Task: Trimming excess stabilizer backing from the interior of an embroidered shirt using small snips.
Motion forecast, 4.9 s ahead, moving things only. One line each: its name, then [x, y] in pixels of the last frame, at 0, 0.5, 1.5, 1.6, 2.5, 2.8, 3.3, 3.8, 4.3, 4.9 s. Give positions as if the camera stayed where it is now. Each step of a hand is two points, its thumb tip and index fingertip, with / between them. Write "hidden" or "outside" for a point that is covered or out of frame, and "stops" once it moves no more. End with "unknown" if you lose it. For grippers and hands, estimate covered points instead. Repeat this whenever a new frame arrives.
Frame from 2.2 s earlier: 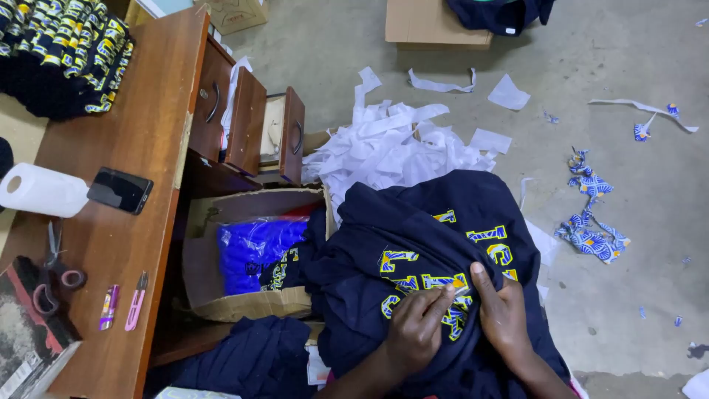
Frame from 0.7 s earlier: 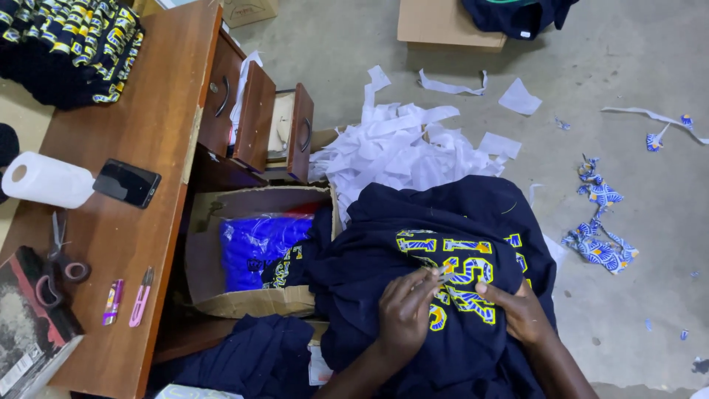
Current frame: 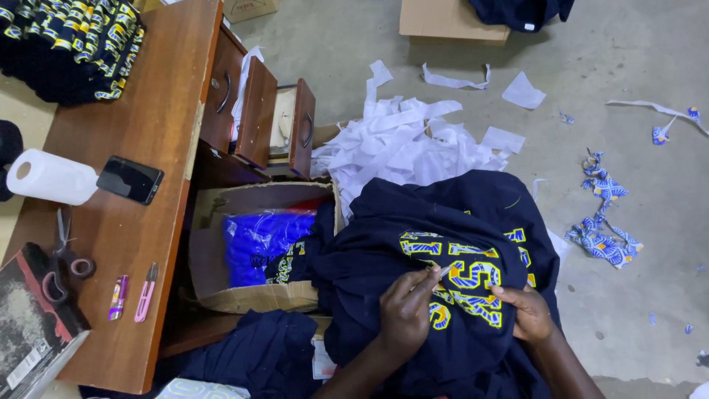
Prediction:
small red thread snips: [439, 274] [452, 283] [448, 283] [449, 287] [449, 284] [450, 283] [453, 287] [455, 289] [431, 273] [408, 261]
left hand: [432, 288]/[437, 267] [449, 294]/[454, 271] [440, 293]/[448, 274] [440, 295]/[448, 277] [436, 294]/[446, 273] [438, 293]/[447, 274] [443, 293]/[456, 275] [447, 295]/[458, 277] [439, 282]/[441, 253] [401, 262]/[393, 226]
right hand: [495, 289]/[479, 274] [486, 281]/[477, 265] [499, 270]/[483, 263] [501, 267]/[481, 262] [498, 275]/[488, 262] [497, 276]/[487, 263] [499, 274]/[484, 259] [498, 273]/[483, 259] [486, 302]/[477, 275] [490, 296]/[476, 285]

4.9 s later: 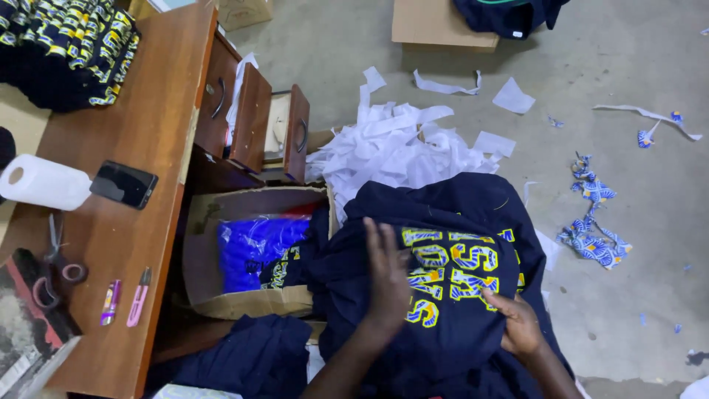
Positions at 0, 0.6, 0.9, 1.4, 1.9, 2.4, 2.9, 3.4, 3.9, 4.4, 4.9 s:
small red thread snips: [405, 260] [436, 288] [438, 286] [439, 288] [440, 289] [445, 292] [436, 296] [441, 295] [434, 295] [442, 293] [451, 302]
left hand: [398, 261]/[390, 226] [435, 301]/[436, 279] [435, 301]/[440, 276] [434, 302]/[442, 277] [432, 302]/[440, 279] [432, 308]/[446, 284] [432, 306]/[438, 283] [428, 308]/[442, 286] [432, 307]/[437, 282] [429, 308]/[444, 285] [443, 311]/[450, 287]
right hand: [487, 294]/[473, 284] [495, 279]/[478, 273] [495, 283]/[487, 277] [495, 288]/[483, 277] [496, 286]/[485, 276] [492, 292]/[487, 276] [486, 312]/[485, 292] [495, 307]/[488, 290] [491, 321]/[490, 302] [492, 320]/[490, 302] [502, 272]/[481, 271]

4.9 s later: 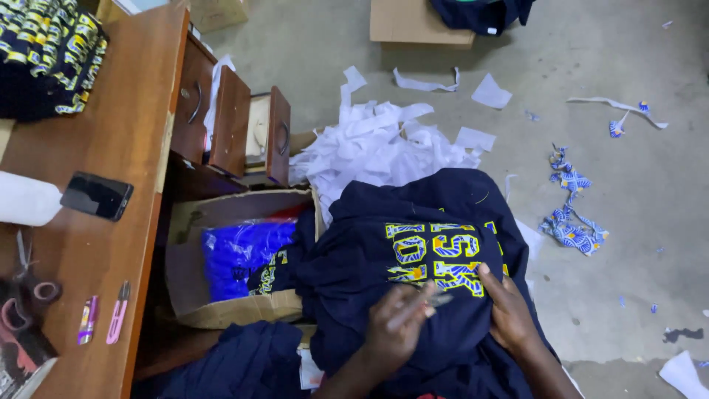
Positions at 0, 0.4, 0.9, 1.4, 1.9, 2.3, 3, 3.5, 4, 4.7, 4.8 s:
small red thread snips: [435, 300] [456, 309] [454, 307] [452, 307] [451, 311] [445, 304] [452, 301] [451, 298] [454, 359] [410, 287] [414, 295]
left hand: [428, 310]/[434, 286] [447, 319]/[453, 298] [443, 319]/[454, 297] [445, 318]/[453, 298] [441, 321]/[452, 299] [437, 315]/[446, 293] [434, 310]/[453, 295] [445, 308]/[454, 285] [441, 360]/[470, 353] [417, 283]/[427, 259] [405, 273]/[408, 246]
right hand: [484, 268]/[464, 268] [476, 277]/[459, 282] [474, 279]/[465, 286] [479, 275]/[465, 302] [476, 280]/[463, 298] [476, 282]/[463, 299] [477, 282]/[465, 301] [488, 273]/[463, 274] [481, 307]/[469, 277] [449, 306]/[441, 295] [466, 291]/[452, 289]

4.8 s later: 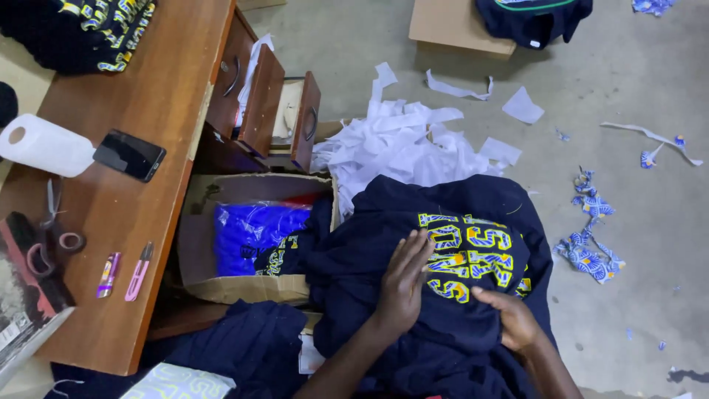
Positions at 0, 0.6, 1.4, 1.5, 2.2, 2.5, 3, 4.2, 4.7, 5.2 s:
small red thread snips: [434, 291] [452, 338] [437, 303] [438, 303] [439, 301] [455, 307] [458, 311] [430, 296] [429, 293] [443, 294]
left hand: [427, 269]/[433, 242] [455, 327]/[467, 298] [429, 319]/[437, 293] [427, 317]/[436, 293] [428, 314]/[442, 292] [455, 322]/[458, 294] [459, 327]/[456, 302] [431, 307]/[432, 287] [431, 303]/[432, 283] [437, 306]/[442, 285]
right hand: [481, 294]/[466, 291] [505, 280]/[474, 277] [499, 279]/[476, 276] [498, 281]/[475, 279] [499, 285]/[477, 276] [485, 289]/[479, 266] [478, 298]/[475, 272] [466, 307]/[458, 286] [465, 301]/[463, 277] [465, 312]/[466, 292]

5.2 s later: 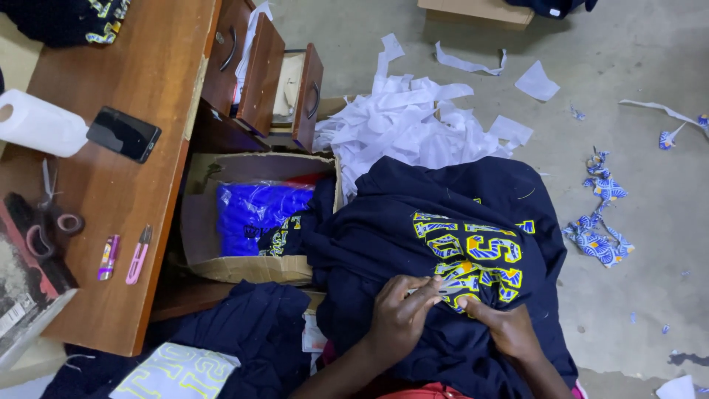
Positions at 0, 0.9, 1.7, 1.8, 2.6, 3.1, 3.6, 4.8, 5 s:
small red thread snips: [441, 288] [442, 290] [448, 288] [448, 288] [448, 289] [453, 290] stops
left hand: [435, 300]/[441, 279] [436, 303]/[440, 281] [440, 295]/[449, 282] [441, 295]/[450, 284] [438, 297]/[445, 278] [442, 300]/[450, 283] [446, 304]/[454, 282] [450, 300]/[459, 284] [450, 298]/[460, 284]
right hand: [463, 304]/[464, 284] [467, 307]/[467, 281] [468, 305]/[469, 275] [469, 306]/[471, 276] [468, 304]/[468, 282] [474, 308]/[472, 280] stops

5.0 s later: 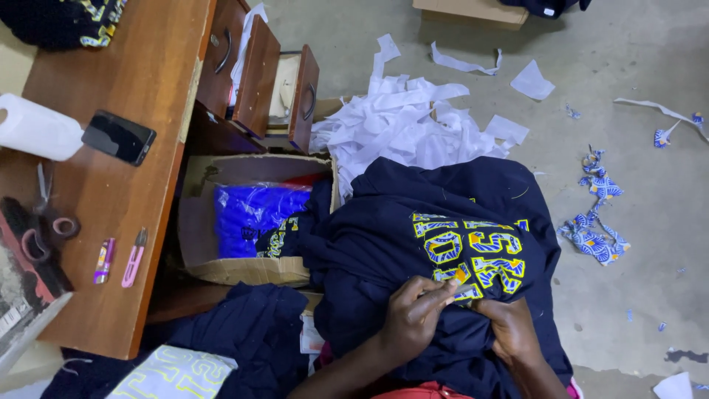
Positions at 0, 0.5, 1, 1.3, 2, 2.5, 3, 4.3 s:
small red thread snips: [454, 292] [439, 290] [447, 291] [445, 292] [431, 283] [416, 260] [426, 270] [426, 271]
left hand: [448, 298]/[457, 284] [433, 300]/[438, 281] [438, 294]/[446, 282] [436, 297]/[444, 288] [432, 289]/[441, 274] [430, 263]/[431, 245] [428, 279]/[427, 260] [423, 280]/[427, 262]
right hand: [476, 310]/[475, 280] [474, 295]/[467, 272] [475, 290]/[465, 271] [473, 285]/[462, 268] [464, 283]/[456, 261] [484, 257]/[466, 252] [495, 259]/[470, 256] [495, 261]/[472, 259]

